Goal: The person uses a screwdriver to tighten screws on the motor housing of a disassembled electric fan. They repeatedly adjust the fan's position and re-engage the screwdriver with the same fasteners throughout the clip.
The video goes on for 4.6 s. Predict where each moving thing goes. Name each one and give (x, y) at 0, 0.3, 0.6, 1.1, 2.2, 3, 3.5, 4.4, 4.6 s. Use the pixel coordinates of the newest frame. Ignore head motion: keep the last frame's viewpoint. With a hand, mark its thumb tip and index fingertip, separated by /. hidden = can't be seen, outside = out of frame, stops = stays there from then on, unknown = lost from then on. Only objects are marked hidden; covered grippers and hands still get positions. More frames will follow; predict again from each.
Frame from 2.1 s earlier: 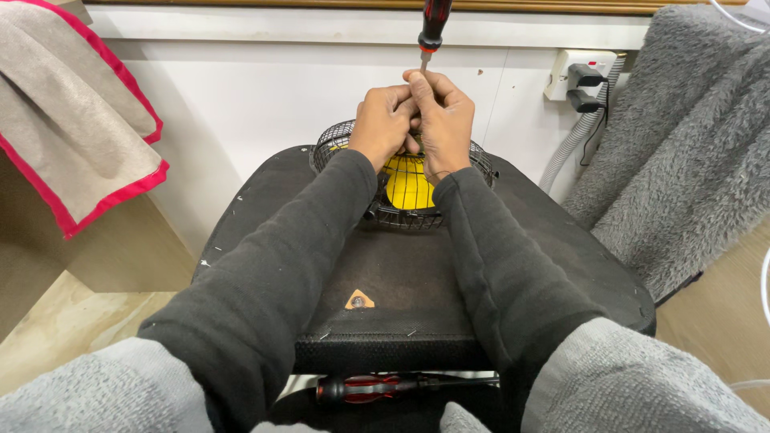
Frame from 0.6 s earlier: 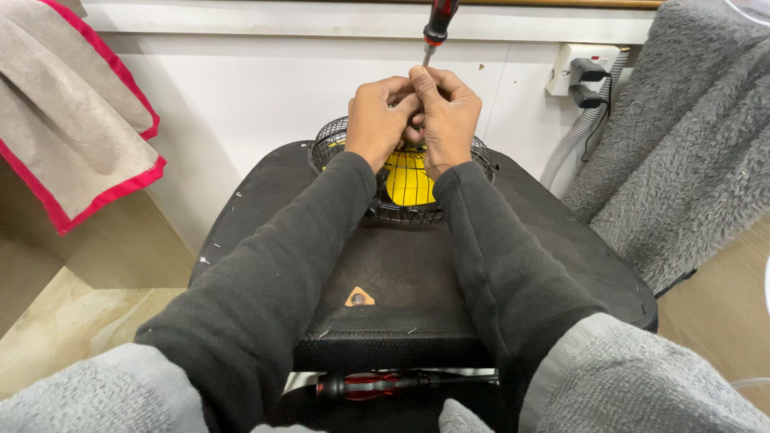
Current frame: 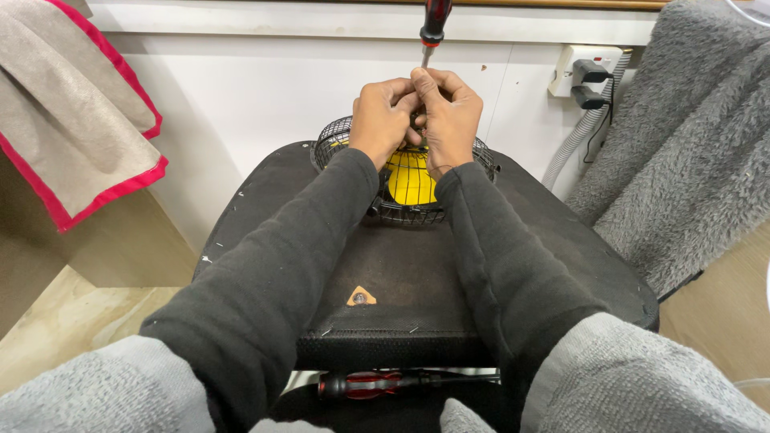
red and black screwdriver: (430, 46) (429, 44) (424, 45) (446, 47) (444, 51) (430, 53) (507, 67) (527, 115) (512, 105)
left hand: (419, 92)/(426, 88) (420, 93)/(427, 88) (417, 91)/(426, 91) (420, 90)/(428, 89) (425, 96)/(429, 91) (421, 92)/(422, 91) (393, 87)/(399, 116) (417, 128)/(403, 139) (400, 122)/(386, 139)
right hand: (419, 73)/(416, 73) (418, 74)/(414, 72) (415, 75)/(413, 71) (420, 73)/(420, 79) (421, 73)/(419, 79) (417, 77)/(417, 78) (470, 84)/(452, 92) (493, 128)/(475, 138) (479, 122)/(462, 137)

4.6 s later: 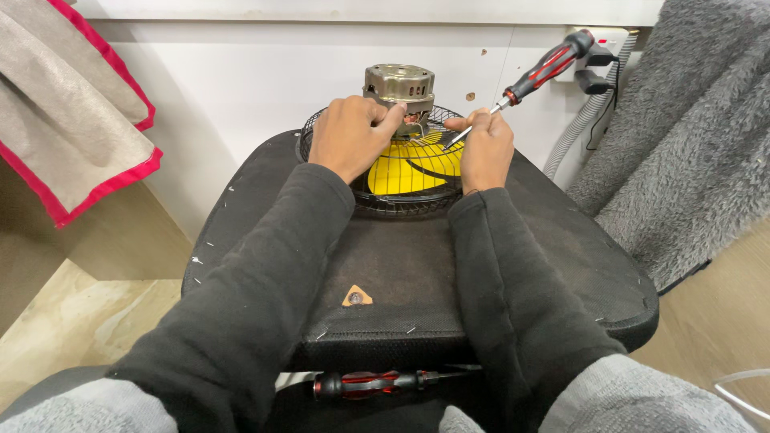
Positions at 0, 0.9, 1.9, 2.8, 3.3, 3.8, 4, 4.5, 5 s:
red and black screwdriver: (520, 90) (533, 99) (532, 83) (464, 66) (474, 79) (491, 80) (495, 78) (485, 77) (427, 65)
left hand: (401, 109)/(387, 127) (416, 147)/(401, 143) (417, 228)/(414, 147) (402, 123)/(397, 122) (422, 112)/(423, 90) (420, 122)/(424, 107) (422, 122)/(425, 104) (393, 104)/(417, 97) (408, 120)/(410, 95)
right hand: (485, 109)/(467, 124) (496, 113)/(478, 124) (485, 92)/(468, 108) (424, 95)/(425, 110) (429, 92)/(421, 109) (464, 82)/(438, 99) (463, 77)/(445, 95) (441, 88)/(428, 109) (397, 93)/(407, 100)

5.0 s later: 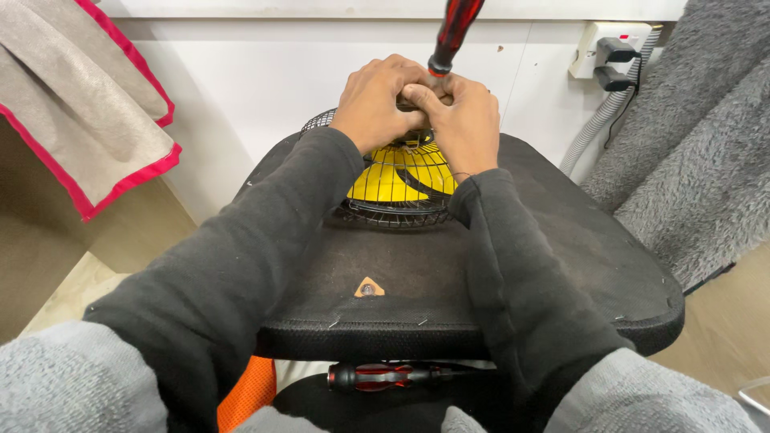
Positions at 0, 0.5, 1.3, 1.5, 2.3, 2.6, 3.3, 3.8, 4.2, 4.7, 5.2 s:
red and black screwdriver: (442, 60) (431, 62) (442, 57) (446, 57) (449, 48) (440, 43) (435, 46) (430, 51) (437, 54) (432, 61) (434, 65)
left hand: (422, 116)/(424, 92) (412, 110)/(410, 101) (423, 110)/(419, 104) (423, 110)/(422, 99) (429, 97)/(433, 85) (423, 106)/(425, 96) (421, 108)/(427, 97) (423, 110)/(424, 104) (422, 107)/(423, 80) (419, 115)/(420, 106) (418, 122)/(417, 109)
right hand: (411, 88)/(421, 96) (400, 91)/(419, 102) (419, 88)/(430, 96) (419, 90)/(433, 99) (419, 64)/(428, 61) (423, 65)/(439, 60) (417, 77)/(419, 57) (421, 82)/(418, 59) (415, 84)/(420, 68) (419, 83)/(414, 69) (410, 84)/(417, 75)

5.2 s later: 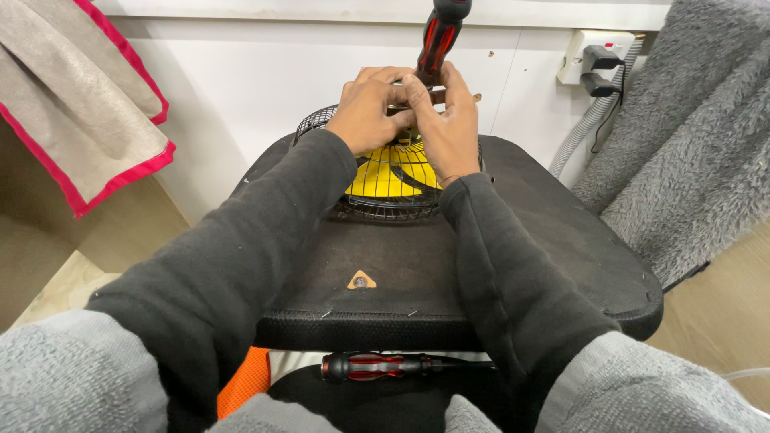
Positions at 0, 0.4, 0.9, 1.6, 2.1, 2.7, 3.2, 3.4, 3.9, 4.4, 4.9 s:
red and black screwdriver: (431, 63) (441, 58) (443, 59) (447, 68) (457, 78) (463, 138) (462, 137) (461, 136) (463, 141) (451, 159) (482, 139)
left hand: (415, 118)/(413, 107) (416, 115)/(414, 106) (419, 114)/(417, 105) (423, 118)/(422, 111) (422, 124)/(423, 112) (425, 131)/(420, 116) (425, 130)/(420, 115) (421, 132)/(421, 114) (390, 100)/(418, 80) (380, 90)/(406, 75) (386, 87)/(406, 85)
right hand: (408, 80)/(414, 73) (410, 81)/(421, 72) (416, 82)/(429, 71) (431, 89)/(430, 73) (426, 95)/(436, 85) (430, 107)/(440, 126) (429, 109)/(437, 129) (426, 109)/(430, 126) (429, 113)/(433, 131) (420, 130)/(428, 138) (453, 101)/(448, 122)

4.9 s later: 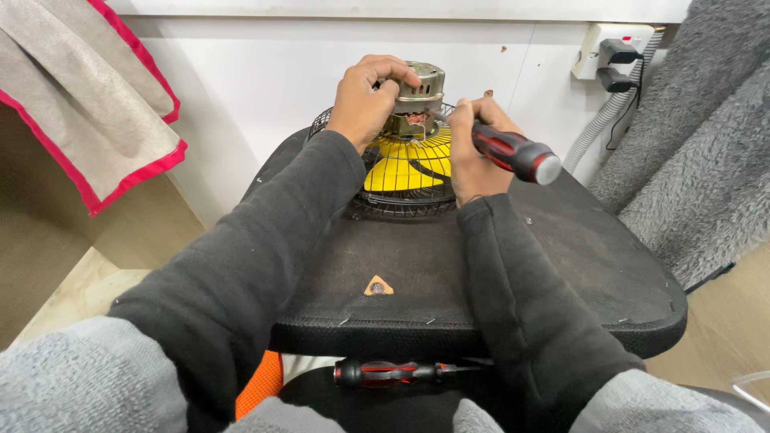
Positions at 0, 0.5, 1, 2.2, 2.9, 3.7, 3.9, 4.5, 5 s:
red and black screwdriver: (491, 142) (485, 97) (480, 72) (546, 155) (604, 177) (598, 195) (602, 196) (595, 203) (600, 204)
black chair seat cushion: (433, 241) (433, 241) (433, 241) (433, 241) (429, 250) (411, 256) (411, 253) (412, 259) (415, 262)
left hand: (393, 90)/(413, 88) (403, 105)/(424, 100) (413, 128)/(429, 106) (361, 112)/(364, 97) (391, 131)/(404, 137) (371, 187)/(391, 165) (373, 189)/(393, 162) (250, 136)/(262, 109) (266, 202)/(230, 219)
right hand: (462, 103)/(456, 125) (457, 66)/(446, 98) (450, 52)/(443, 101) (528, 137)/(523, 148) (584, 188)/(592, 193) (589, 204)/(609, 204) (595, 206)/(615, 208) (590, 209)/(608, 204) (585, 206)/(600, 209)

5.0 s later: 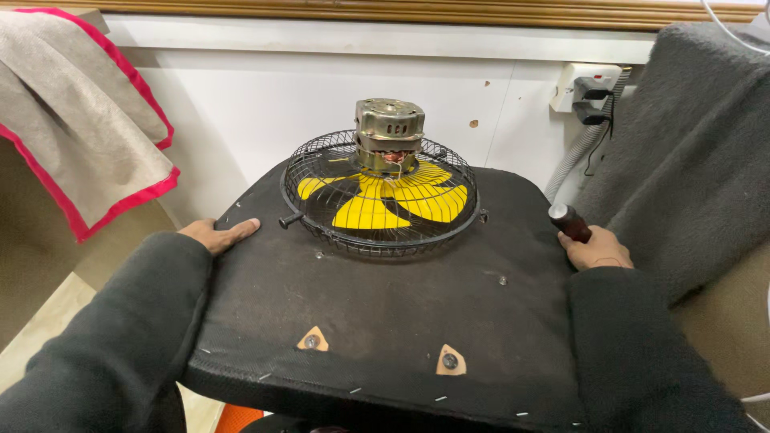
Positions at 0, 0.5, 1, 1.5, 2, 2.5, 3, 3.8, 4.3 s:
red and black screwdriver: (579, 232) (583, 233) (573, 212) (519, 113) (511, 74) (413, 76) (437, 81) (414, 82) (417, 77)
left hand: (255, 223)/(221, 238) (242, 235)/(200, 247) (268, 134)/(277, 126) (388, 81)/(382, 82) (364, 92)/(378, 94) (366, 98)/(381, 93) (375, 100)/(396, 101) (400, 129)/(406, 115) (407, 129)/(411, 119)
right hand: (564, 233)/(580, 237) (563, 234)/(582, 240) (550, 200)/(570, 199) (471, 101)/(478, 83) (459, 71)/(450, 79) (386, 77)/(392, 103) (409, 78)/(422, 92) (391, 96)/(397, 87) (402, 93)/(401, 95)

